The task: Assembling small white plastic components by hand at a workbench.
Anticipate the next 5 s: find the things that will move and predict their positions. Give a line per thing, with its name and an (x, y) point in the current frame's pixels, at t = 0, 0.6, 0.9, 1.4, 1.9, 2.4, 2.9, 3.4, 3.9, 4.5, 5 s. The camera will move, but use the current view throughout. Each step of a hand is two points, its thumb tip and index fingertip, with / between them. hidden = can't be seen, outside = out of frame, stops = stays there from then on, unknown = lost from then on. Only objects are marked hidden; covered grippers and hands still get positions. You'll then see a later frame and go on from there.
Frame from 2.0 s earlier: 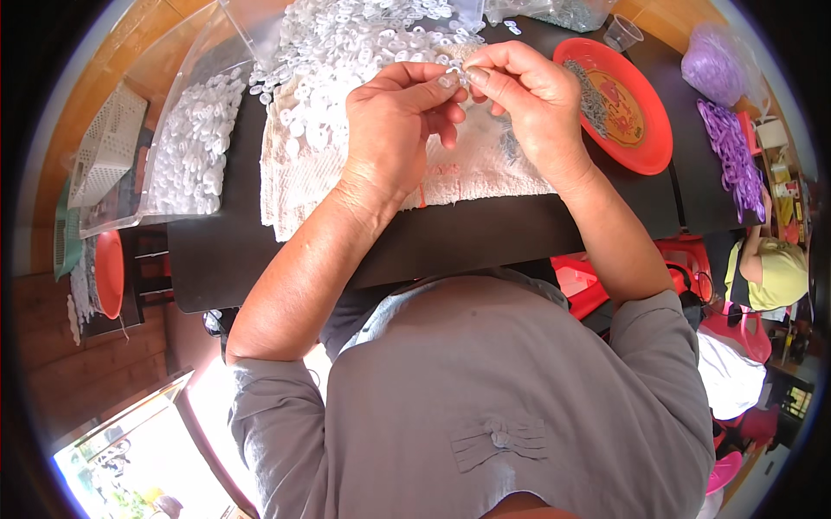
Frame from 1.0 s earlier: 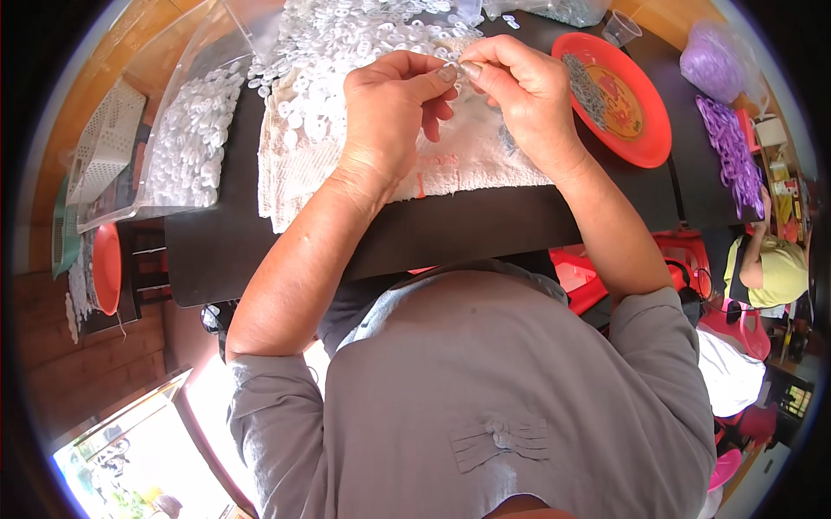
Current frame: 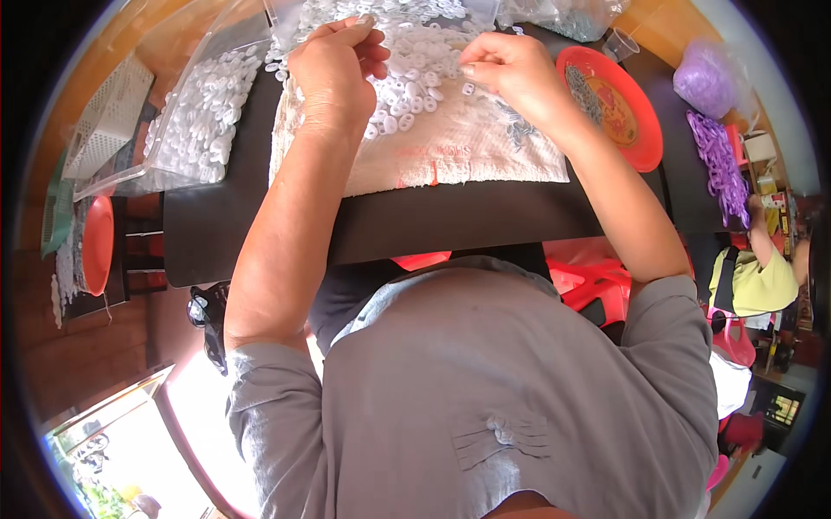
small white oval plastic piece: hidden hidden hidden (442, 46) (461, 40) (449, 42) (453, 40) (440, 47) (455, 48) (451, 43) (466, 43)
left hand: (364, 22)/(363, 26) (386, 27)/(387, 31) (390, 33)/(390, 36) (420, 40)/(419, 43) (436, 48)/(435, 52) (438, 52)/(439, 56) (442, 50)/(442, 55) (438, 55)/(433, 62) (448, 58)/(449, 61) (445, 52)/(446, 59) (444, 52)/(449, 61)
right hand: (470, 64)/(465, 60) (435, 82)/(434, 76) (435, 83)/(436, 73) (452, 47)/(448, 46) (463, 34)/(458, 35) (452, 39)/(448, 40) (462, 36)/(453, 40) (444, 43)/(446, 56) (460, 43)/(463, 56) (457, 39)/(456, 51) (469, 44)/(468, 56)

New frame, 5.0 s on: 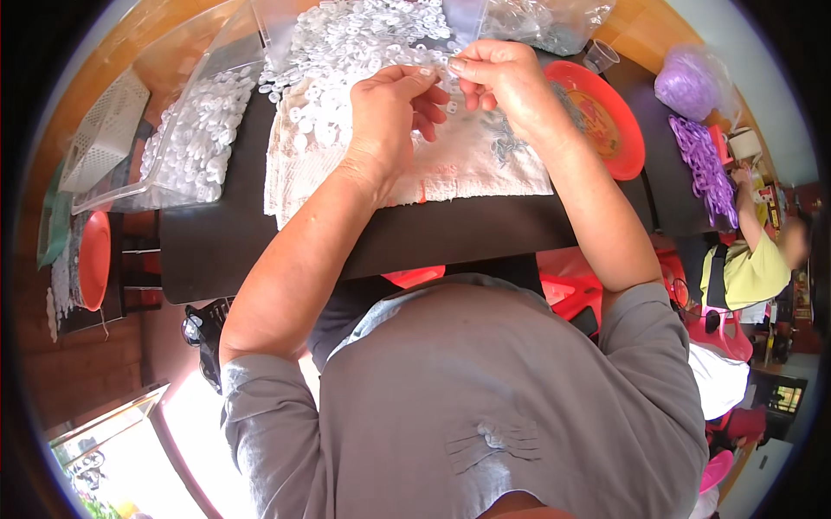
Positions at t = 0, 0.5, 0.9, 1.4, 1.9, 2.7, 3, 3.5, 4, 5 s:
small white oval plastic piece: (451, 62) (456, 75) (460, 84) (465, 97) (477, 99) (433, 37) hidden hidden hidden hidden
left hand: (430, 73)/(434, 81) (389, 56)/(405, 60) (397, 55)/(408, 63) (431, 79)/(434, 73) (478, 117)/(473, 91) (432, 51)/(411, 39) (132, 47)/(128, 42) (366, 141)/(359, 127) (362, 146)/(347, 138) (361, 139)/(348, 132)
right hand: (454, 64)/(453, 75) (453, 125)/(458, 119) (457, 127)/(452, 122) (468, 95)/(470, 108) (484, 88)/(479, 106) (506, 72)/(496, 93) (519, 55)/(506, 74) (504, 58)/(506, 79) (500, 113)/(500, 112) (470, 107)/(471, 102)

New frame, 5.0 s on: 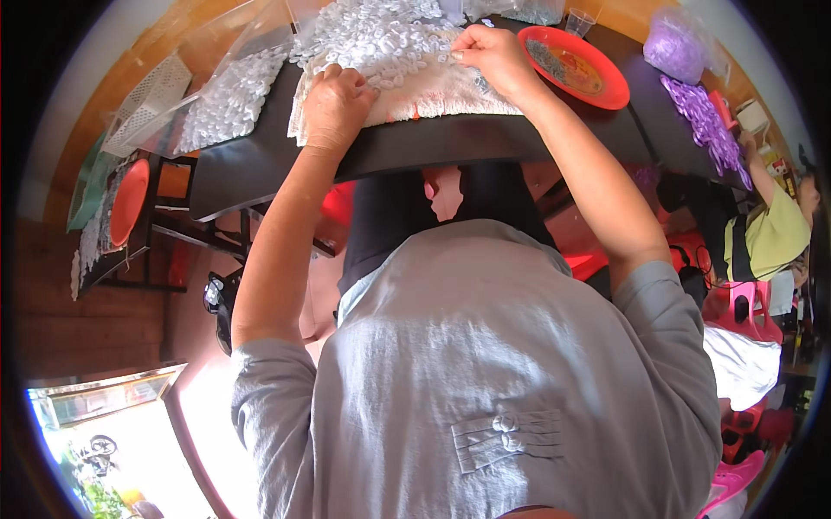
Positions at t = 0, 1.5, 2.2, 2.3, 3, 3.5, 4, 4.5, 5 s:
small metal wire clip: hidden (350, 123) (406, 70) (413, 64) (460, 28) (449, 62) (465, 62) (463, 62) (457, 57)
left hand: (371, 90)/(360, 86) (336, 122)/(345, 126) (350, 119)/(355, 122) (369, 101)/(372, 104) (439, 68)/(438, 63) (385, 95)/(394, 83) (387, 131)/(392, 114) (376, 120)/(380, 110) (384, 103)/(388, 96)
right hand: (456, 58)/(457, 55) (361, 125)/(356, 115) (417, 66)/(411, 64) (444, 32)/(438, 32) (471, 33)/(467, 29) (462, 62)/(453, 55) (478, 64)/(466, 51) (475, 60)/(466, 50) (469, 58)/(463, 50)

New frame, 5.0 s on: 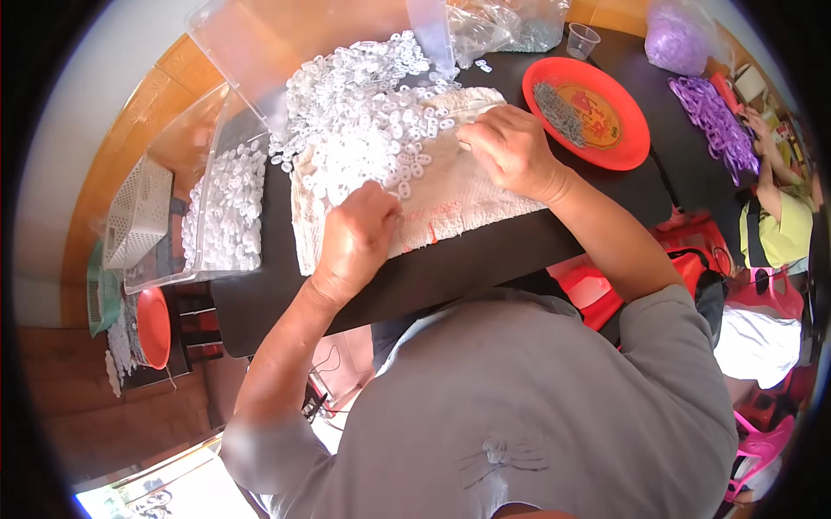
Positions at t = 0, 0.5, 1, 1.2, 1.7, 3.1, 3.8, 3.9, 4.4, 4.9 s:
small metal wire clip: (462, 143) (417, 130) (398, 141) (396, 145) (395, 147) (394, 149) hidden hidden hidden hidden
small white plastic piece: hidden hidden (393, 144) (393, 148) (392, 150) (390, 152) (373, 147) hidden hidden hidden
left hand: (391, 213)/(394, 207) (396, 147)/(400, 144) (386, 149)/(389, 147) (387, 152)/(389, 149) (386, 154)/(387, 152) (387, 156)/(388, 158) (367, 148)/(369, 152) (345, 148)/(349, 150) (357, 149)/(362, 149) (364, 151)/(363, 151)
right hand: (475, 140)/(468, 135) (430, 127)/(426, 129) (410, 139)/(406, 141) (411, 143)/(407, 144) (413, 144)/(408, 144) (411, 148)/(403, 148) (405, 149)/(401, 148) (414, 159)/(406, 156) (423, 178)/(420, 176) (418, 185)/(415, 182)

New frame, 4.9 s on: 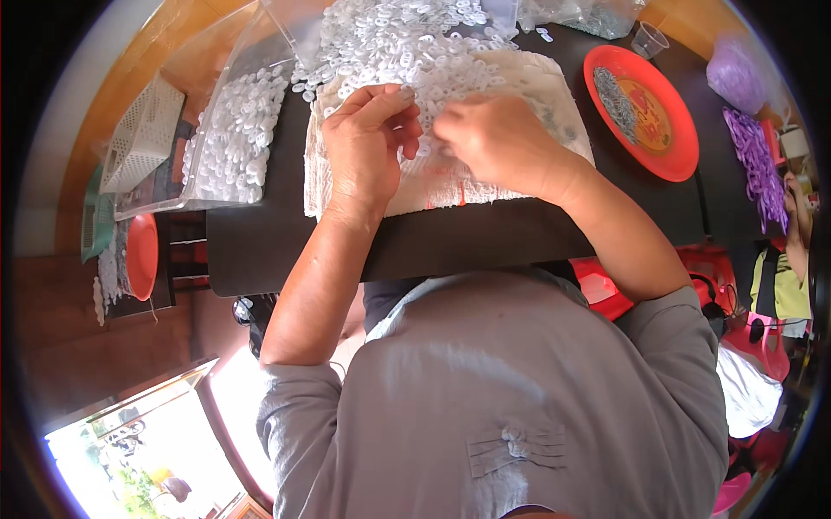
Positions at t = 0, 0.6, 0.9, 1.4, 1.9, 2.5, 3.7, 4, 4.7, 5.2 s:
small white oval plastic piece: hidden (481, 58) (479, 60) (472, 66) (469, 68) (473, 74) hidden hidden (506, 109) (493, 106)
left hand: (404, 93)/(403, 93) (447, 61)/(451, 68) (448, 65)/(451, 72) (447, 73)/(448, 77) (454, 78)/(454, 83) (449, 71)/(459, 79) (414, 62)/(435, 70) (418, 61)/(438, 67) (507, 128)/(504, 103) (497, 122)/(488, 103)
right hand: (456, 143)/(453, 138) (495, 54)/(483, 65) (490, 57)/(481, 67) (481, 65)/(471, 70) (482, 71)/(471, 74) (481, 73)/(475, 81) (498, 144)/(494, 137) (502, 142)/(492, 136) (514, 101)/(522, 121) (506, 93)/(499, 103)

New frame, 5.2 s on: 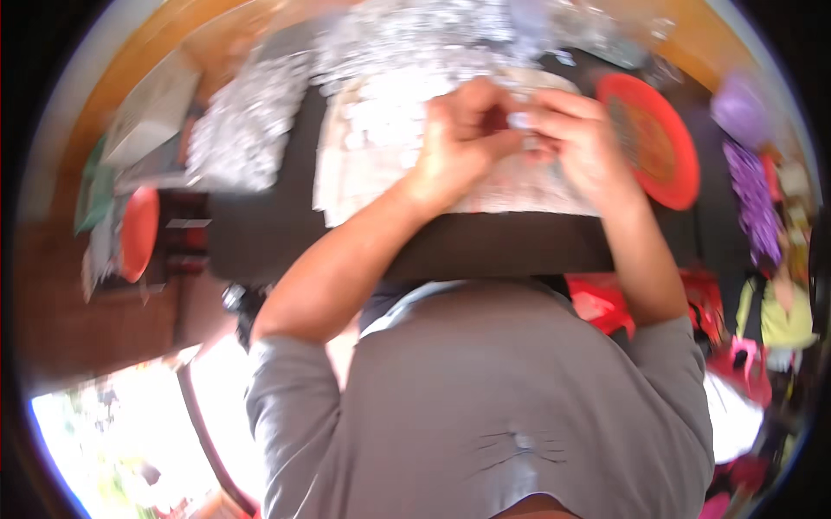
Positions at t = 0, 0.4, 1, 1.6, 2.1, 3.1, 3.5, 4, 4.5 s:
small metal wire clip: hidden hidden hidden hidden hidden (511, 131) (518, 114) (522, 100) (518, 104)
left hand: (520, 136)/(514, 117) (222, 26)/(198, 14) (419, 158)/(419, 138) (413, 145)/(405, 139) (424, 151)/(421, 148) (501, 137)/(504, 129) (498, 104)/(501, 112) (453, 147)/(453, 142) (441, 146)/(446, 141)
right hand: (532, 110)/(523, 119) (588, 91)/(581, 113) (564, 120)/(566, 122) (540, 128)/(531, 126) (541, 122)/(536, 115) (521, 137)/(516, 136) (535, 114)/(541, 114) (532, 104)/(541, 102) (533, 105)/(540, 105)

